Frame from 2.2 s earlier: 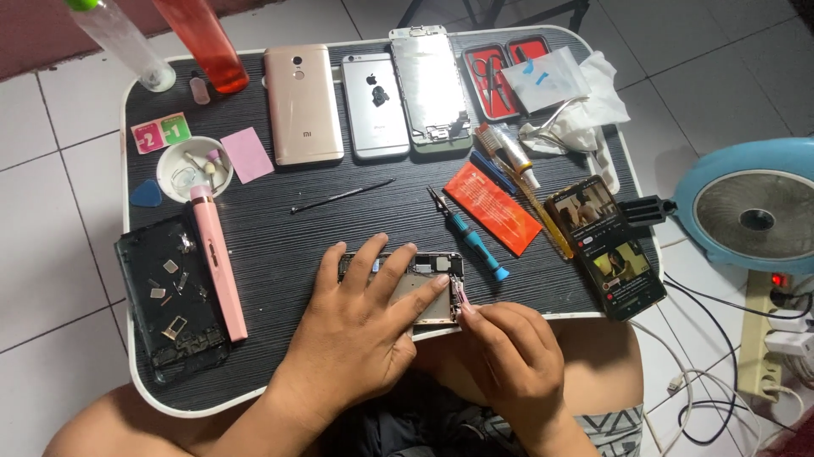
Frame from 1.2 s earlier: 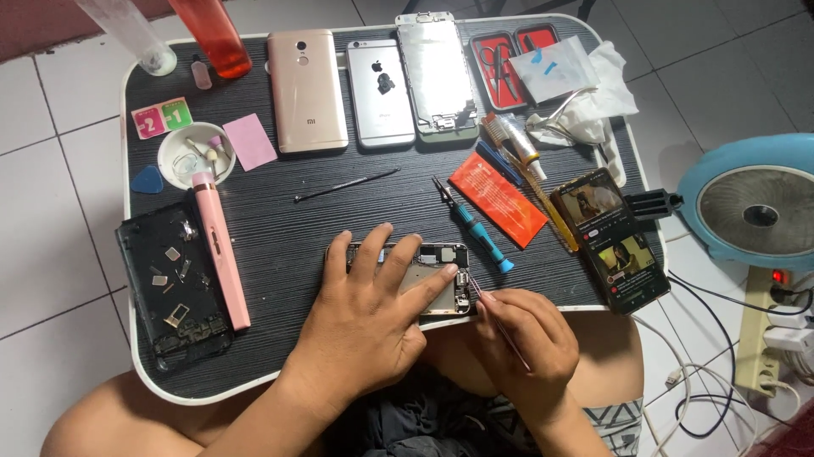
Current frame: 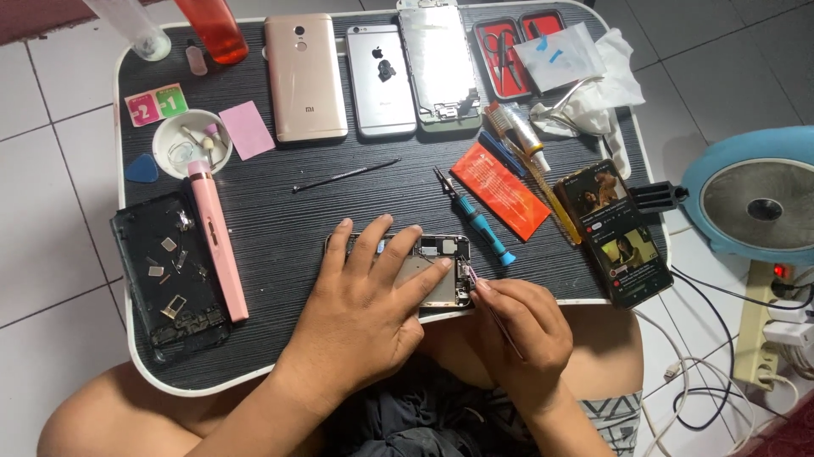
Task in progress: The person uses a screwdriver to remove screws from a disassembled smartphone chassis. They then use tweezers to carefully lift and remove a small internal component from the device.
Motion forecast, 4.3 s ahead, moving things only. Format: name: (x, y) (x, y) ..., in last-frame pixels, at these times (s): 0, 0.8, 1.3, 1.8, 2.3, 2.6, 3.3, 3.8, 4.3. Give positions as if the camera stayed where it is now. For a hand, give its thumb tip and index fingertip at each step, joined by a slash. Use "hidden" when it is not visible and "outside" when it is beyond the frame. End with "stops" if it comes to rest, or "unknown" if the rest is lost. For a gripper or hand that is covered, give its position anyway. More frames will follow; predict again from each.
pink tweezers: (496, 315) (510, 305) (524, 329) (490, 322) (464, 310) (461, 308) (460, 308) (474, 313) (617, 283)
left hand: (416, 317)/(445, 265) (415, 319)/(444, 265) (418, 322)/(445, 265) (421, 321)/(445, 264) (418, 314)/(443, 261) (416, 307)/(425, 268) (417, 311)/(441, 265) stops
right hand: (475, 297)/(480, 291) (482, 288)/(481, 283) (510, 317)/(485, 293) (470, 287)/(466, 264) (461, 285)/(458, 262) (461, 282)/(460, 263) (465, 293)/(462, 266) (467, 304)/(466, 264) (653, 288)/(587, 281)

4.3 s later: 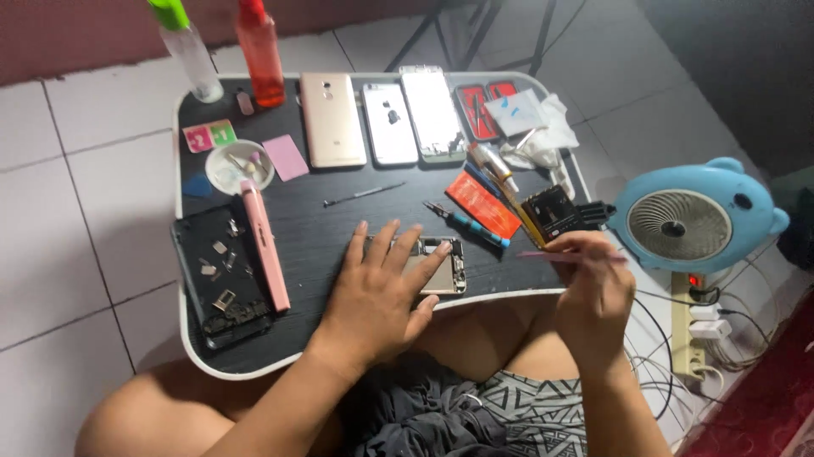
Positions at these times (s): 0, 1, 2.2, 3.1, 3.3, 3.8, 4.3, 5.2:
pink tweezers: (572, 256) (455, 202) stops
small black phone component: (392, 117) (392, 117) (392, 117) (389, 104) (389, 106) (447, 165) (443, 225) (421, 265)
left hand: (437, 300)/(447, 247) (422, 302)/(399, 269) (442, 273)/(411, 225) (401, 108)/(380, 105) (393, 111)/(381, 111) (457, 167)/(446, 161) (447, 229)/(440, 215) (413, 251)/(436, 242)
right hand: (595, 244)/(553, 252) (463, 268)/(460, 257) (514, 254)/(503, 251) (517, 182)/(525, 174) (505, 186)/(520, 180) (475, 189)/(459, 178) (453, 231)/(448, 243) (518, 190)/(530, 206)

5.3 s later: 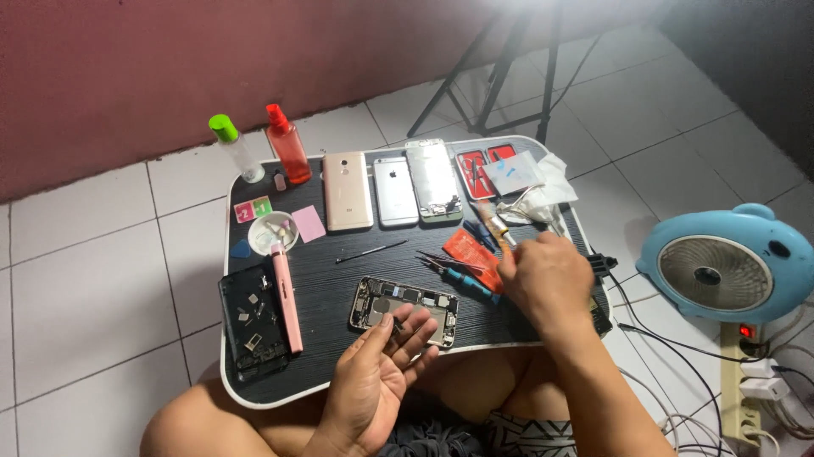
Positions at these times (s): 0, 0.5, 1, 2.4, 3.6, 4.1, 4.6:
small black phone component: (398, 326) (410, 314) (412, 319) (409, 300) (430, 329) (427, 318) (398, 296)
orange toothbrush: (501, 241) (442, 343) (445, 361) (440, 342) (481, 248) stops
left hand: (384, 319)/(410, 309) (400, 307)/(421, 293) (397, 310)/(414, 299) (397, 298)/(416, 290) (418, 321)/(440, 306) (379, 326)/(349, 292) (361, 309)/(359, 275)
right hand: (507, 253)/(522, 271) (462, 379)/(451, 349) (471, 400)/(461, 362) (458, 372)/(453, 339) (432, 338)/(425, 337) (431, 323)/(429, 318) (404, 297)/(400, 292)

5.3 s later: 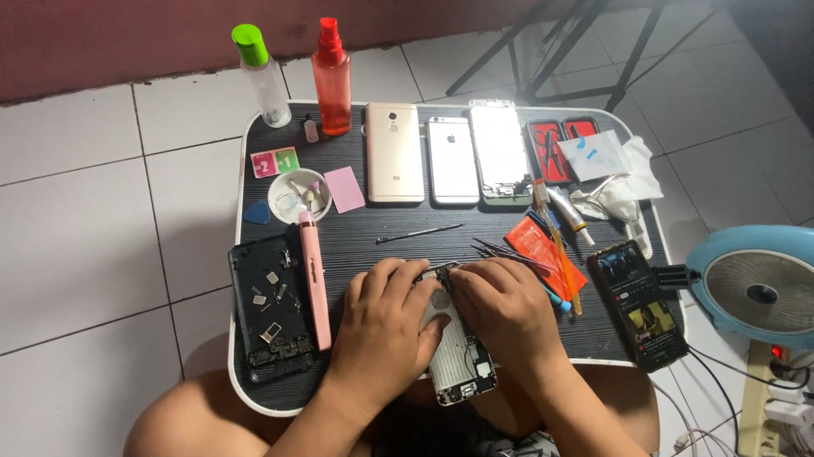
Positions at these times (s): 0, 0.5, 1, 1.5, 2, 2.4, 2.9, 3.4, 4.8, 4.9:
open smartphone chassis: (453, 334) (457, 333) (458, 329) (459, 329) (460, 328) (455, 328) (450, 325) (470, 309) (502, 308) (504, 310)
left hand: (439, 319)/(437, 284) (445, 318)/(441, 271) (446, 312)/(443, 268) (444, 312)/(444, 268) (447, 311)/(444, 266) (448, 313)/(440, 265) (445, 311)/(437, 261) (459, 314)/(434, 280) (446, 306)/(451, 275) (447, 317)/(451, 279)
right hand: (457, 277)/(456, 275) (463, 283)/(455, 271) (473, 283)/(461, 270) (468, 280)/(458, 261) (480, 291)/(470, 257) (461, 306)/(456, 272) (456, 299)/(452, 271) (478, 294)/(466, 280) (470, 308)/(462, 282) (468, 309)/(458, 282)

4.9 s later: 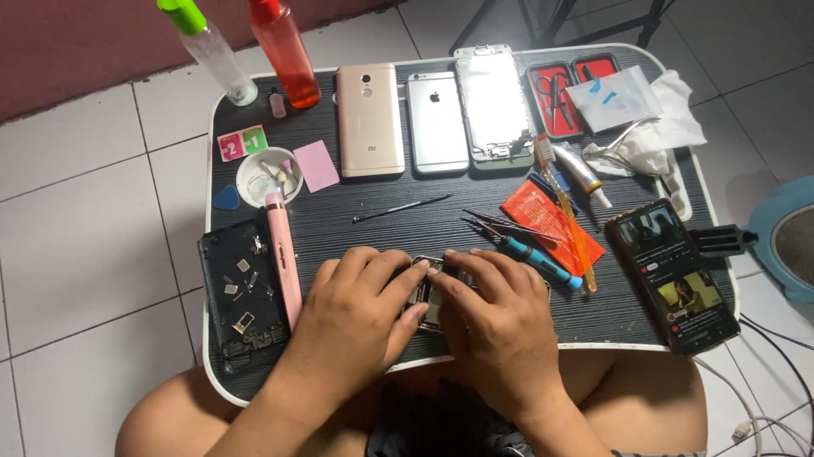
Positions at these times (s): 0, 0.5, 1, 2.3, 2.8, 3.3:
left hand: (421, 308)/(423, 265) (429, 336)/(417, 263) (427, 335)/(415, 267) stops

